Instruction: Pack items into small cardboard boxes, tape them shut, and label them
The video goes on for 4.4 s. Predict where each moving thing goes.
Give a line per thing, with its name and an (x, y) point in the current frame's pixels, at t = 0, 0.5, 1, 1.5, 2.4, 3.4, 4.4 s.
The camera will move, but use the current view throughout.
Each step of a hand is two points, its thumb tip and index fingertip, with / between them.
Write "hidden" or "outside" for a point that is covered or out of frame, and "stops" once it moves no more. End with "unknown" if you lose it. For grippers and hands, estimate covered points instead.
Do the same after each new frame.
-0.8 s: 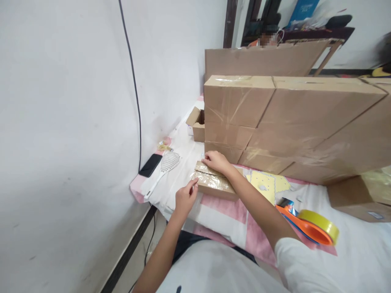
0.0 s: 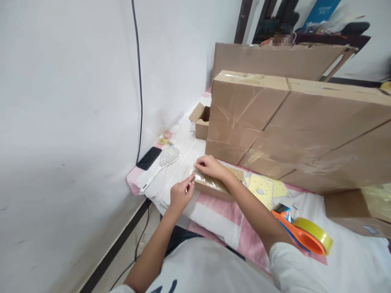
left hand: (192, 183)/(194, 176) (193, 185)/(196, 177) (192, 187)/(195, 179) (196, 185)/(201, 173) (192, 185)/(195, 170) (193, 188)/(197, 181) (193, 189)/(197, 183)
right hand: (195, 166)/(201, 171) (195, 166)/(200, 169) (195, 167)/(195, 158) (198, 161)/(196, 159) (198, 160)/(196, 158) (258, 210)/(255, 200) (265, 201)/(262, 195)

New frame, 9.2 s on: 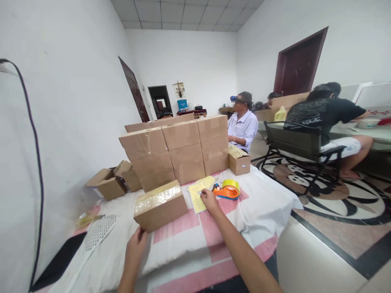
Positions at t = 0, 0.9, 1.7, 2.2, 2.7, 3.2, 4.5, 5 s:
small white label sticker: (200, 193) (201, 195) (188, 192) (185, 196) (183, 195) (189, 193) (193, 188) (190, 190)
right hand: (203, 195)/(200, 195) (202, 195)/(199, 195) (187, 191)/(188, 188) (183, 195)/(188, 195) (183, 193)/(183, 197) (188, 192)/(190, 190) (193, 188)/(193, 189) (191, 190)/(190, 190)

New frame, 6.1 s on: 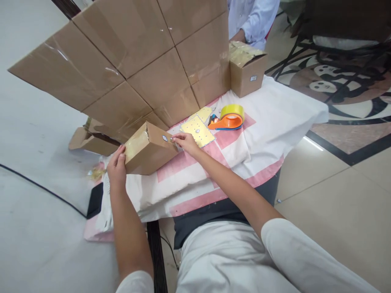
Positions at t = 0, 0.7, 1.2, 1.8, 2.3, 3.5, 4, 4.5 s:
left hand: (123, 155)/(125, 147) (121, 155)/(123, 148) (121, 155)/(124, 148) (123, 154)/(126, 147) (133, 152)/(135, 145) (133, 152)/(135, 145) stops
right hand: (171, 140)/(171, 138) (172, 139)/(173, 136) (171, 140)/(168, 132) (170, 141)/(169, 126) (173, 140)/(169, 127) (176, 142)/(178, 143) unknown

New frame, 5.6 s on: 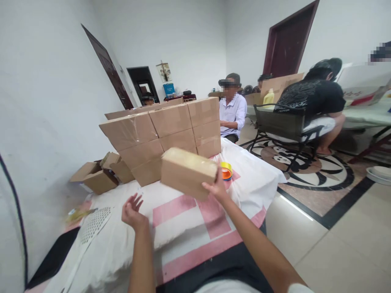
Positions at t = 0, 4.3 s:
left hand: (130, 205)/(133, 197) (90, 218)/(83, 222)
right hand: (201, 183)/(219, 160) (229, 153)/(227, 152)

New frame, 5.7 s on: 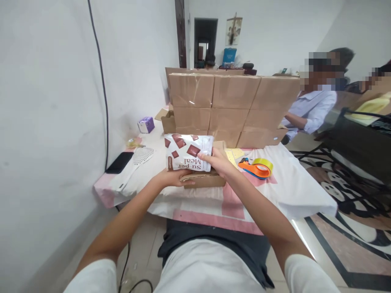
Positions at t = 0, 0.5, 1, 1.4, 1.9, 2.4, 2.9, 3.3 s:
small cardboard box with torn flaps: (205, 175) (197, 169) (203, 167) (202, 162) (203, 161) (203, 162) (207, 168) (205, 168)
white and brown Super Meal pouch: (188, 152) (208, 145) (203, 151) (202, 155) (202, 155) (202, 155) hidden hidden
left hand: (192, 184)/(196, 176) (187, 181)/(189, 174) (185, 179)/(181, 178) (188, 179)/(183, 169) (187, 165)/(187, 167) (183, 161)/(179, 147) (204, 166)/(206, 161) (207, 171)/(204, 161)
right hand: (195, 156)/(196, 150) (215, 147)/(215, 143) (212, 154)/(211, 145) (220, 148)/(219, 145) (233, 149)/(223, 149) (222, 152)/(224, 141) (229, 164)/(222, 160) (259, 175)/(261, 171)

